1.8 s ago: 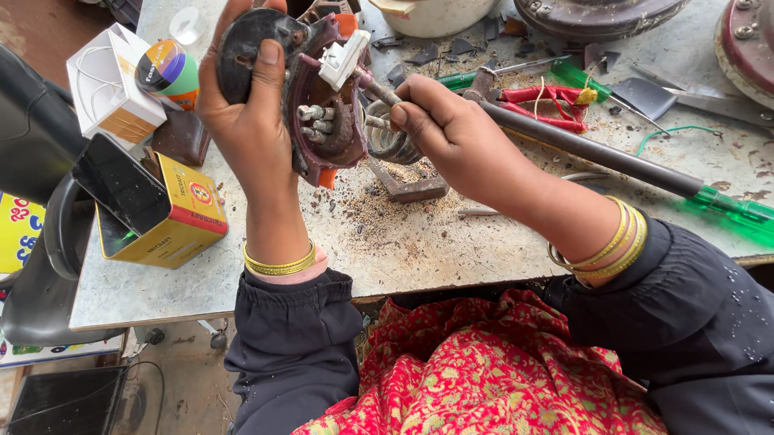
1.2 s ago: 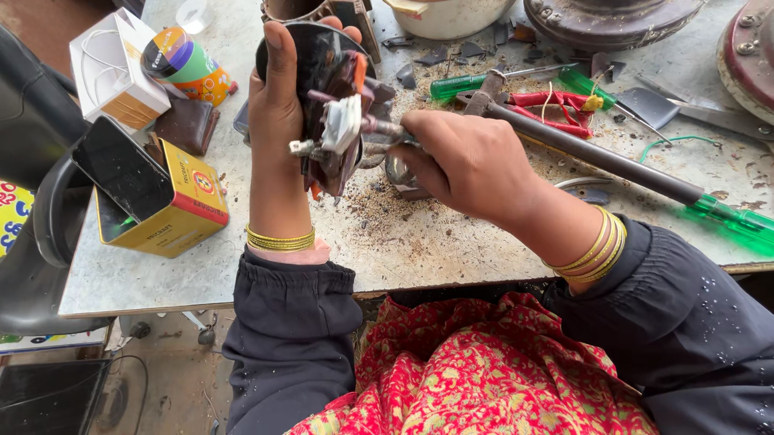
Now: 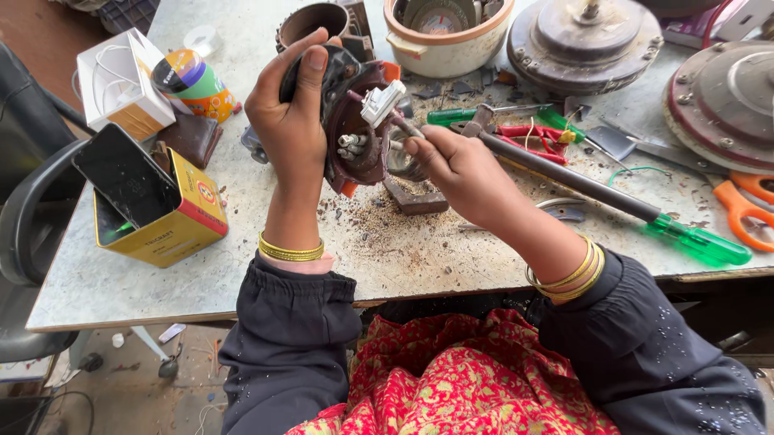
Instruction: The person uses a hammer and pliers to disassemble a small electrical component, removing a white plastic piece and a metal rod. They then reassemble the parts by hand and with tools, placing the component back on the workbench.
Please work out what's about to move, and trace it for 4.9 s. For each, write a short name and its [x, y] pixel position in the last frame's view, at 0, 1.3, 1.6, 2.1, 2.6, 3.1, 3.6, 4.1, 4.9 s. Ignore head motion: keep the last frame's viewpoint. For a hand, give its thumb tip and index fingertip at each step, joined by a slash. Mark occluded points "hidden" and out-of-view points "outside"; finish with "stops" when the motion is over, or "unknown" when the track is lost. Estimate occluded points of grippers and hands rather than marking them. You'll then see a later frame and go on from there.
coiled heating element assembly with black cap: [353, 123] [419, 53] [282, 70] [378, 80] [373, 103] stops
metal rod with white plastic head (thermostat): [387, 106] [459, 53] [509, 96] [453, 49] [422, 75] [409, 154] [430, 165] [430, 156] [420, 138]
left hand: [321, 56]/[319, 38] [435, 141]/[378, 50] [299, 73]/[261, 44] [374, 146]/[337, 71] [425, 134]/[421, 113] [414, 149]/[417, 136] [415, 168]/[424, 148] [415, 170]/[423, 145] [399, 155]/[406, 134]
right hand: [412, 143]/[427, 160] [474, 93]/[476, 136] [524, 129]/[521, 165] [473, 87]/[462, 98] [436, 128]/[433, 112] [451, 141]/[445, 117] [443, 183]/[435, 131] [443, 176]/[440, 140] [476, 129]/[476, 100]

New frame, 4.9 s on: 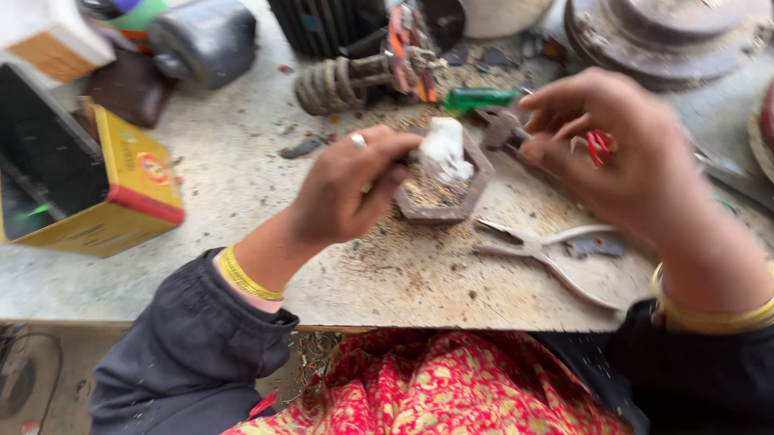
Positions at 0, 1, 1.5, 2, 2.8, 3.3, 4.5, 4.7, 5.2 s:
metal rod with white plastic head (thermostat): [440, 150] [414, 161] [392, 323] outside outside outside outside outside outside
silver pliers: [538, 248] [524, 291] [601, 293] outside outside outside outside outside outside
left hand: [408, 169]/[421, 143] [392, 197]/[399, 153] [393, 365]/[420, 262] outside/[482, 407] outside outside outside outside outside
right hand: [521, 150]/[528, 106] [557, 273]/[537, 248] [624, 294]/[620, 265] outside outside outside outside outside outside

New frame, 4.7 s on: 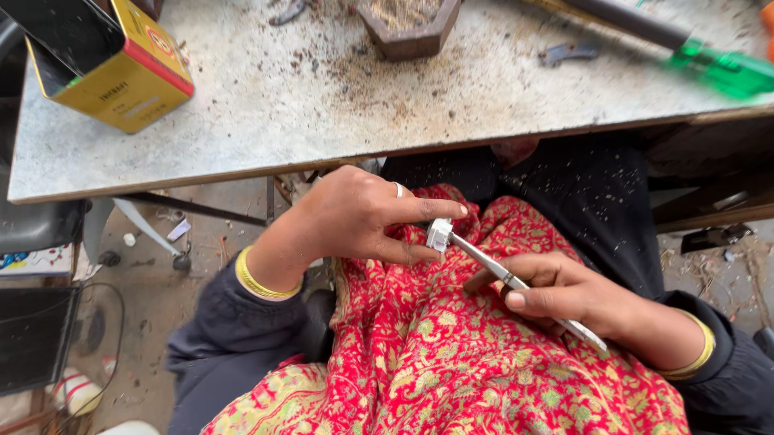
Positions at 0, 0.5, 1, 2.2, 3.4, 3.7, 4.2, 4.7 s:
metal rod with white plastic head (thermostat): [438, 234] [418, 230] [468, 251] [486, 185] [479, 225] [481, 226] [494, 217] [486, 229]
silver pliers: [514, 282] [525, 295] [512, 275] [557, 197] [516, 244] [524, 241] [541, 214] [537, 236]
left hand: [431, 259]/[463, 214] [413, 259]/[441, 212] [453, 243]/[490, 250] [463, 173]/[517, 185] [468, 215]/[476, 246] [467, 213]/[474, 244] [479, 214]/[497, 233] [473, 224]/[487, 241]
right hand: [509, 302]/[473, 292] [541, 311]/[494, 276] [533, 301]/[513, 251] [567, 220]/[532, 192] [512, 280]/[508, 204] [528, 261]/[525, 206] [542, 227]/[545, 189] [536, 252]/[524, 232]

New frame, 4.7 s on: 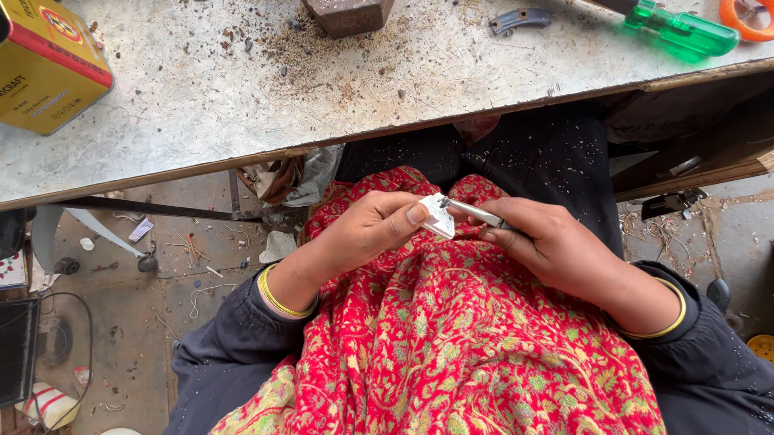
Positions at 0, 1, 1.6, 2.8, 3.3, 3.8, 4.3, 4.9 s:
metal rod with white plastic head (thermostat): [437, 215] [449, 211] [438, 234] [425, 243] [444, 254] [459, 267] [412, 217] [404, 174]
silver pliers: [490, 219] [491, 215] [478, 245] [475, 267] [479, 277] [486, 282] [561, 201] [487, 192]
left hand: [421, 211]/[440, 227] [455, 234]/[462, 183] [406, 226]/[424, 209] [429, 279]/[432, 213] [446, 287]/[452, 227] [458, 299]/[471, 243] [384, 227]/[428, 207] [393, 186]/[427, 181]
right hand: [489, 236]/[478, 215] [475, 227]/[491, 197] [474, 255]/[470, 252] [485, 281]/[456, 245] [474, 303]/[472, 258] [481, 298]/[481, 277] [576, 209]/[557, 194] [491, 211]/[479, 181]

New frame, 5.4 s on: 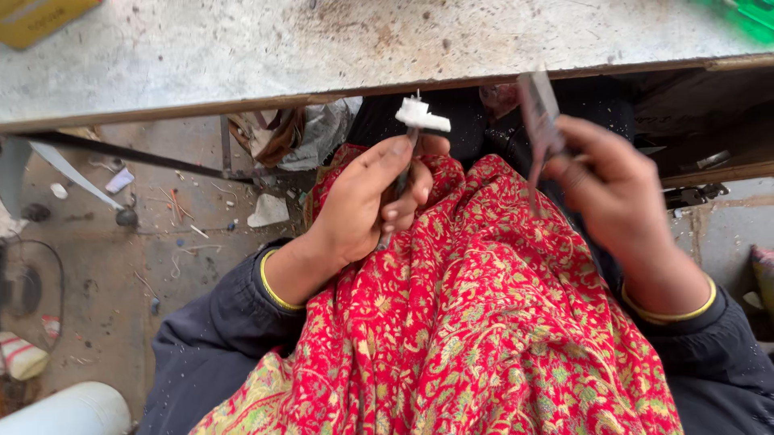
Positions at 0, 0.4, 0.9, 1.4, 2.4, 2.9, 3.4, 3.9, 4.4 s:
metal rod with white plastic head (thermostat): [416, 130] [424, 139] [473, 212] [498, 260] [457, 226] [442, 209] [427, 205] [417, 226] [420, 233]
silver pliers: [541, 127] [550, 92] [564, 41] [564, 41] [564, 41] [564, 41] outside [501, 248] [482, 256]
left hand: [401, 146]/[441, 155] [409, 150]/[446, 171] [448, 220]/[467, 213] [472, 265]/[482, 244] [443, 227]/[476, 213] [431, 221]/[454, 194] [409, 199]/[442, 191] [399, 234]/[436, 204] [409, 248]/[435, 208]

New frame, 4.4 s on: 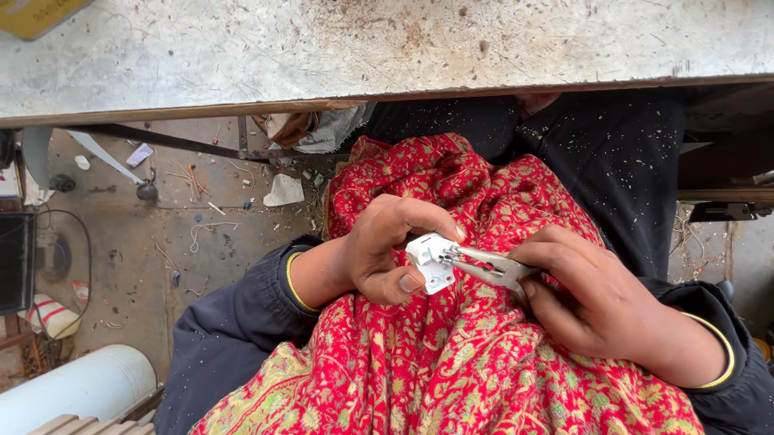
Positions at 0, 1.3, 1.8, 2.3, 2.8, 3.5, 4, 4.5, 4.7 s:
metal rod with white plastic head (thermostat): [432, 261] [434, 232] [428, 243] [454, 270] [460, 285] [448, 263] [434, 273] [444, 270] [458, 277]
silver pliers: [498, 269] [488, 255] [488, 255] [502, 274] [500, 276] [487, 260] [485, 272] [483, 267] [493, 273]
left hand: [419, 279]/[451, 231] [442, 270]/[446, 212] [442, 282]/[445, 222] [468, 306]/[455, 244] [477, 324]/[476, 266] [464, 302]/[469, 241] [441, 325]/[458, 251] [455, 322]/[463, 243] [471, 327]/[474, 249]
right hand: [532, 285]/[511, 258] [529, 288]/[500, 251] [527, 283]/[499, 242] [503, 299]/[505, 241] [509, 293]/[496, 254] [519, 283]/[501, 251] [516, 289]/[497, 259] [508, 313]/[486, 252] [490, 310]/[495, 251]

